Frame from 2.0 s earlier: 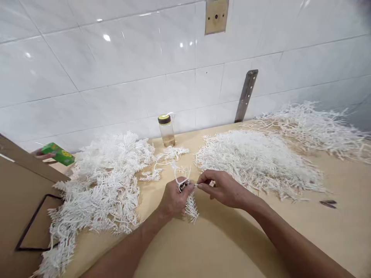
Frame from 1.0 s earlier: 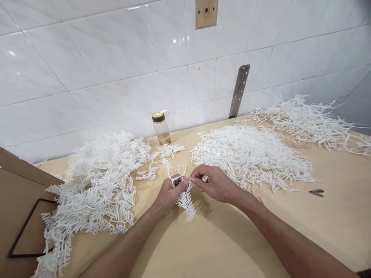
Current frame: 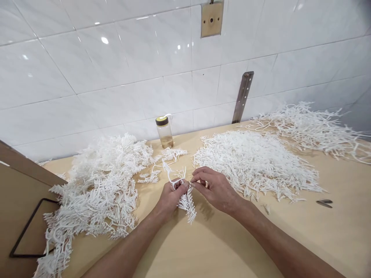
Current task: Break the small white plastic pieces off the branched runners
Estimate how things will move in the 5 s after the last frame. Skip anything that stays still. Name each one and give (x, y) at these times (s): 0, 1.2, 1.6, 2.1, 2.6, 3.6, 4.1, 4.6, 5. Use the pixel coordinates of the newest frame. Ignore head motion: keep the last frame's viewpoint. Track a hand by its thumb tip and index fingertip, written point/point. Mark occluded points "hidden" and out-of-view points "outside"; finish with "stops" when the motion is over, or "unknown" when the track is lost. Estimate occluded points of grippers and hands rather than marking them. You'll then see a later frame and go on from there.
left hand: (192, 182)/(186, 191) (193, 185)/(186, 194) (191, 181)/(184, 191) (189, 180)/(185, 189) (189, 184)/(186, 190) (191, 182)/(187, 183) (191, 182)/(185, 190) (191, 182)/(186, 187) (191, 184)/(188, 188)
right hand: (194, 183)/(192, 185) (216, 166)/(215, 167) (193, 184)/(190, 185) (194, 183)/(190, 183) (194, 184)/(191, 187) (194, 186)/(191, 188) (197, 186)/(197, 191) (193, 186)/(192, 189) (193, 190)/(194, 193)

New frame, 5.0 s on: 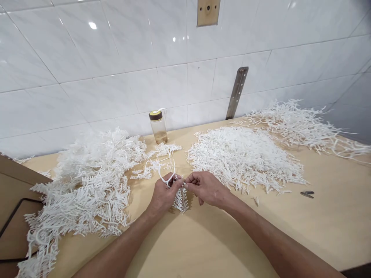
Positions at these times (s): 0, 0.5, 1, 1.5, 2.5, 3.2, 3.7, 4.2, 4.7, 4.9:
white branched plastic runner: (175, 182) (174, 182) (169, 177) (171, 177) (172, 181) (169, 178) (169, 175) (178, 169) (181, 175) (181, 175)
left hand: (185, 180)/(182, 184) (183, 180)/(181, 183) (178, 177)/(176, 181) (184, 177)/(180, 179) (184, 181)/(181, 185) (180, 173)/(178, 179) (182, 174)/(177, 173) (181, 177)/(182, 176) (194, 203)/(206, 201) (188, 195)/(197, 190)
right hand: (187, 186)/(188, 189) (187, 186)/(188, 192) (184, 193)/(186, 200) (211, 161)/(208, 158) (195, 178)/(194, 181) (182, 183)/(185, 187) (190, 180)/(193, 183) (198, 163)/(200, 166) stops

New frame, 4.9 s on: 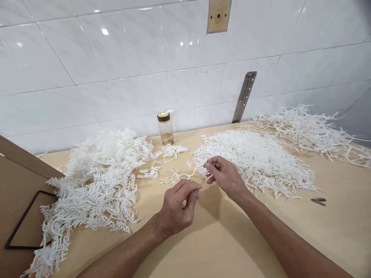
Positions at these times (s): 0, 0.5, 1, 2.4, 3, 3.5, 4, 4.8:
white branched plastic runner: (188, 175) (185, 199) (182, 203) stops
left hand: (196, 194)/(205, 189) (167, 157)/(168, 154) (189, 176)/(189, 178) (188, 177)/(186, 181) stops
right hand: (205, 163)/(207, 165) (198, 171)/(199, 172) (192, 177)/(195, 178) (197, 175)/(196, 176) (192, 177)/(194, 179) (192, 180)/(192, 180) (192, 181)/(193, 181) (193, 183)/(192, 186)

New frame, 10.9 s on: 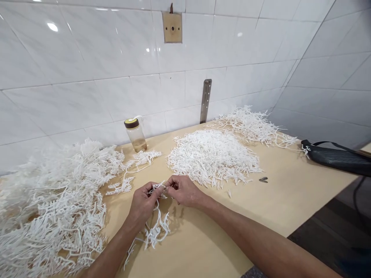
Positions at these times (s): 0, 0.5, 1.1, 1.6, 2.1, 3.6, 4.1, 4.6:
white branched plastic runner: (158, 215) (160, 218) (158, 219) (157, 216) (156, 212) (155, 222) stops
left hand: (165, 187)/(163, 192) (170, 191)/(166, 195) (169, 191)/(164, 186) (166, 195)/(163, 188) (157, 182)/(158, 181) (165, 189)/(165, 193) (163, 188)/(163, 194) (162, 189)/(159, 197)
right hand: (167, 190)/(167, 191) (173, 184)/(172, 185) (167, 186)/(165, 181) (169, 185)/(169, 186) (171, 189)/(168, 185) (164, 187)/(163, 189) (165, 187)/(166, 191) (168, 184)/(167, 188)

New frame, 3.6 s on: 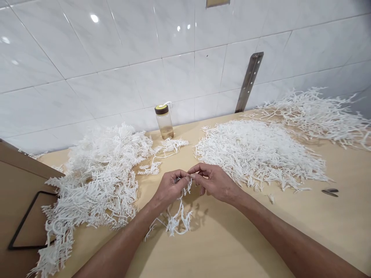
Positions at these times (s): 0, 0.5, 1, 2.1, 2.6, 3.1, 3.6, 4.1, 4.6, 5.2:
right hand: (191, 175)/(190, 176) (193, 175)/(193, 179) (194, 173)/(193, 177) (193, 175)/(191, 180) (201, 170)/(200, 174) (196, 173)/(193, 175) (194, 178)/(193, 183) (195, 178)/(191, 182) (195, 179)/(192, 184) (198, 174)/(199, 175)

